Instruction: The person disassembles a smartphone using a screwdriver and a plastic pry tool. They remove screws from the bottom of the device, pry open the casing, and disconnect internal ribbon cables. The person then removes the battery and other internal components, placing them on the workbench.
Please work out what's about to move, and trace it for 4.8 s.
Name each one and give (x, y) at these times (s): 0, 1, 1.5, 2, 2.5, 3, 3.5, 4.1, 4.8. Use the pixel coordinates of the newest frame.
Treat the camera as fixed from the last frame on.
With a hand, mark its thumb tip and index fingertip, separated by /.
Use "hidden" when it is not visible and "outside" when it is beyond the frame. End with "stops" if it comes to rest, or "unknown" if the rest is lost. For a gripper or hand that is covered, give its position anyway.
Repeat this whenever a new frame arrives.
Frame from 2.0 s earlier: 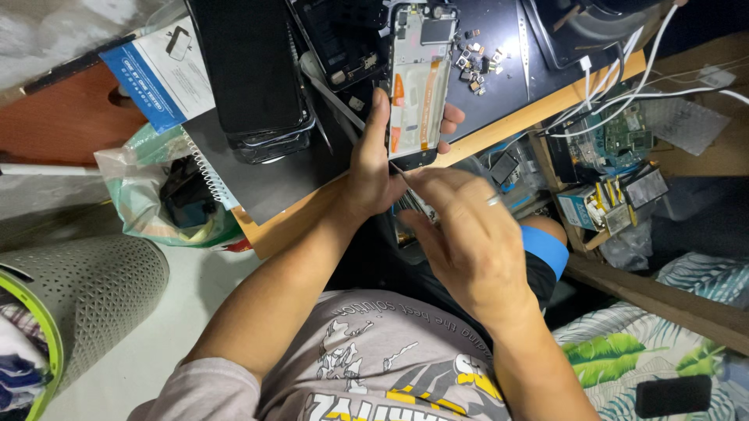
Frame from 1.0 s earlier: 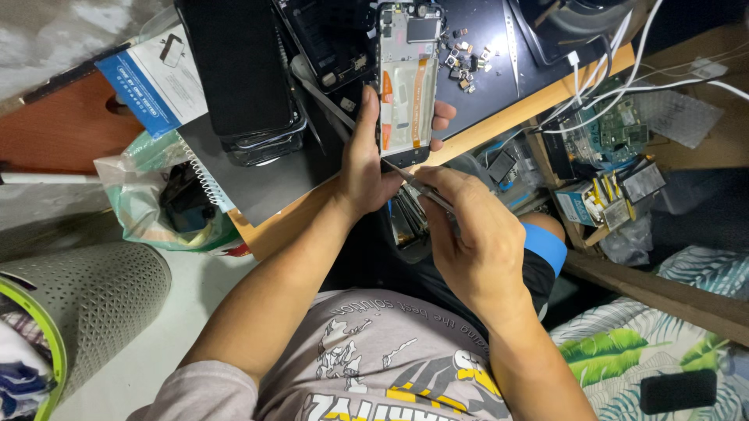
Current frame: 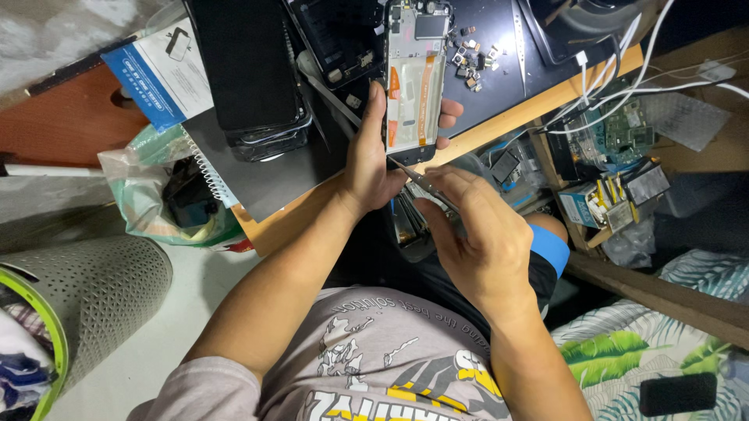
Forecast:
silver precision screwdriver with red cap: (435, 192) (447, 179) (446, 185) (422, 201) (410, 208) (460, 202) (450, 200) (446, 196) (447, 191)
right hand: (427, 195)/(434, 181) (460, 183)/(461, 177) (442, 189)/(452, 183) (413, 201)/(410, 172) (412, 207)/(401, 162) (464, 212)/(466, 198) (447, 205)/(456, 204) (440, 195)/(450, 194) (430, 194)/(438, 169)

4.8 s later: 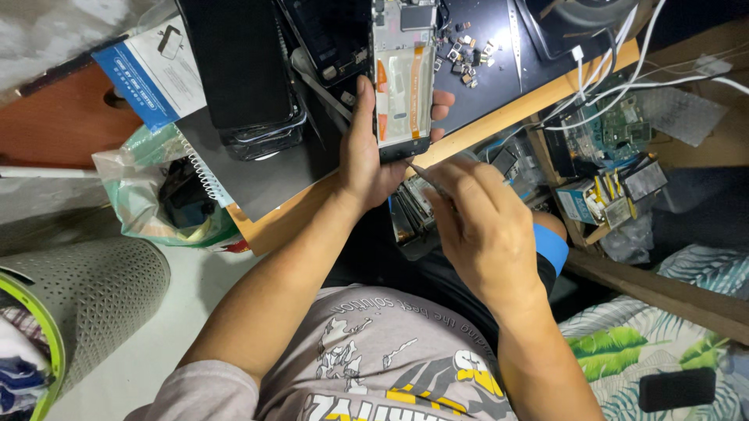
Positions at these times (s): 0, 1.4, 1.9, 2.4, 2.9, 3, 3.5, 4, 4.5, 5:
silver precision screwdriver with red cap: (444, 191) (452, 192) (444, 180) (416, 197) (419, 205) (437, 202) (439, 198) (446, 185) stops
right hand: (427, 193)/(435, 168) (447, 195)/(454, 188) (451, 185)/(451, 175) (420, 202)/(406, 169) (418, 214)/(421, 179) (429, 208)/(434, 189) (436, 201)/(435, 186) (428, 180)/(438, 174) (430, 185)/(452, 183) (435, 184)/(440, 170)

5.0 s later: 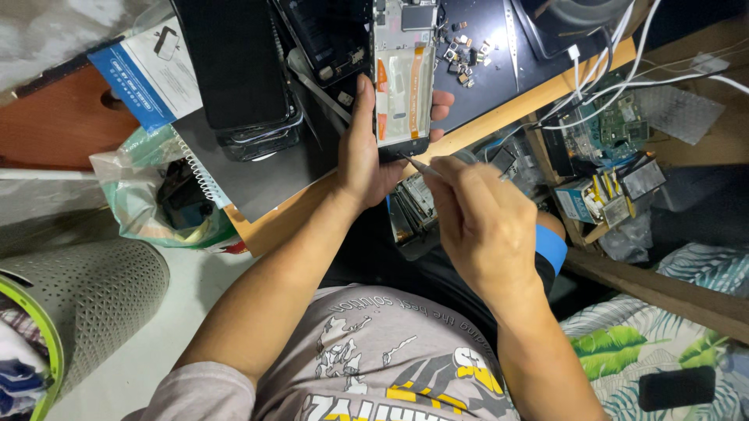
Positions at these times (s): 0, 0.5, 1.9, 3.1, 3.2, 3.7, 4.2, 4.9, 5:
silver precision screwdriver with red cap: (446, 180) (441, 182) (448, 182) (411, 199) (420, 200) (460, 196) (454, 197) (457, 189) (457, 191)
right hand: (432, 180)/(437, 165) (432, 183)/(434, 168) (449, 186)/(455, 175) (420, 211)/(401, 155) (423, 208)/(423, 155) (465, 206)/(466, 200) (451, 208)/(459, 205) (451, 186)/(464, 185) (448, 189)/(461, 185)

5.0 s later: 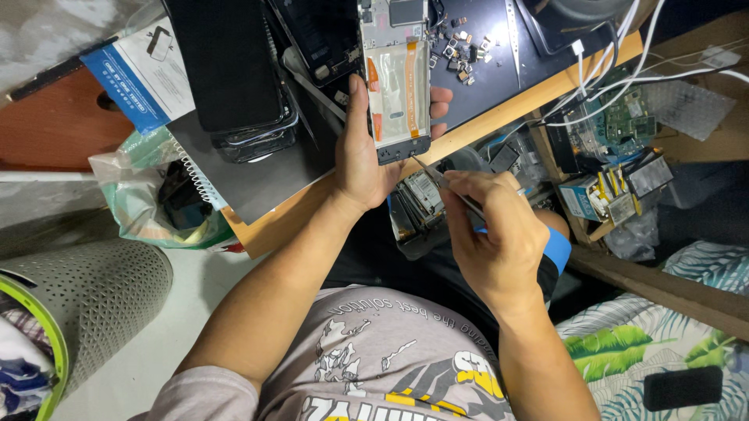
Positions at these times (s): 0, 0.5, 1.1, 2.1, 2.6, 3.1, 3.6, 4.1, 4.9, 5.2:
silver precision screwdriver with red cap: (454, 189) (455, 185) (457, 174) (458, 184) (459, 189) (454, 186) (458, 187) (435, 189) (410, 205) (439, 199)
right hand: (446, 187)/(458, 183) (440, 181)/(464, 169) (445, 175)/(455, 168) (454, 188)/(457, 175) (453, 189)/(460, 184) (444, 188)/(451, 173) (459, 192)/(469, 188) (434, 193)/(441, 182) (416, 211)/(393, 160) (431, 204)/(441, 175)

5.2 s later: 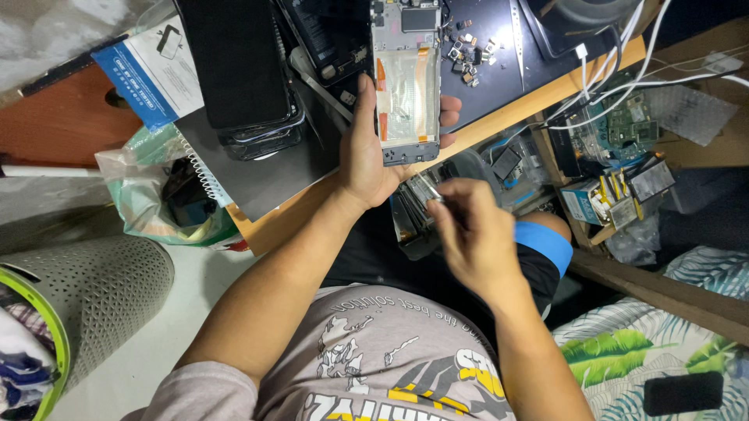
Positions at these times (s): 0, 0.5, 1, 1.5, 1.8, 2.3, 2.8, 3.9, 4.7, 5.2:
silver precision screwdriver with red cap: (442, 201) (457, 184) (457, 185) (455, 173) (458, 172) (465, 175) (459, 174) (455, 180) (442, 193) (420, 201)
right hand: (435, 206)/(445, 178) (459, 196)/(469, 192) (456, 186)/(465, 186) (449, 182)/(450, 163) (450, 182)/(456, 164) (454, 177)/(474, 175) (450, 185)/(457, 168) (458, 185)/(462, 177) (439, 197)/(446, 184) (422, 208)/(409, 167)

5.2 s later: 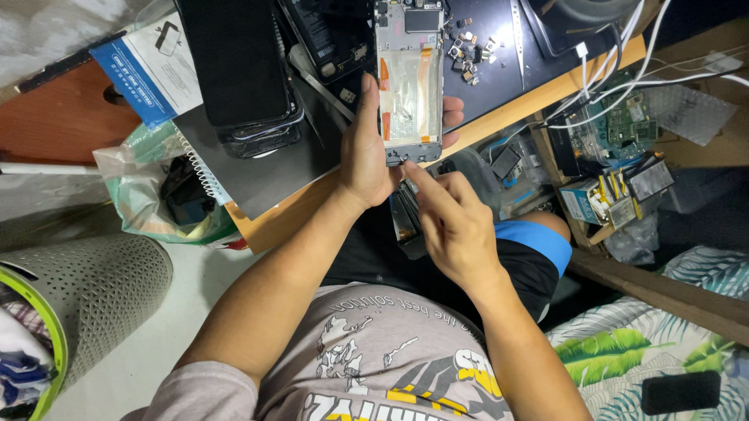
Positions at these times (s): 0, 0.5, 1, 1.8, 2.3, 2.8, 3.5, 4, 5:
silver precision screwdriver with red cap: (421, 199) (423, 204) (493, 186) (485, 181) (490, 171) (483, 172) (486, 179) (490, 180) (435, 192)
right hand: (423, 206)/(411, 164) (424, 212)/(410, 164) (492, 197)/(494, 185) (474, 176)/(489, 169) (469, 169)/(491, 170) (461, 177)/(481, 151) (471, 179)/(481, 153) (476, 179)/(487, 162) (432, 199)/(435, 184)

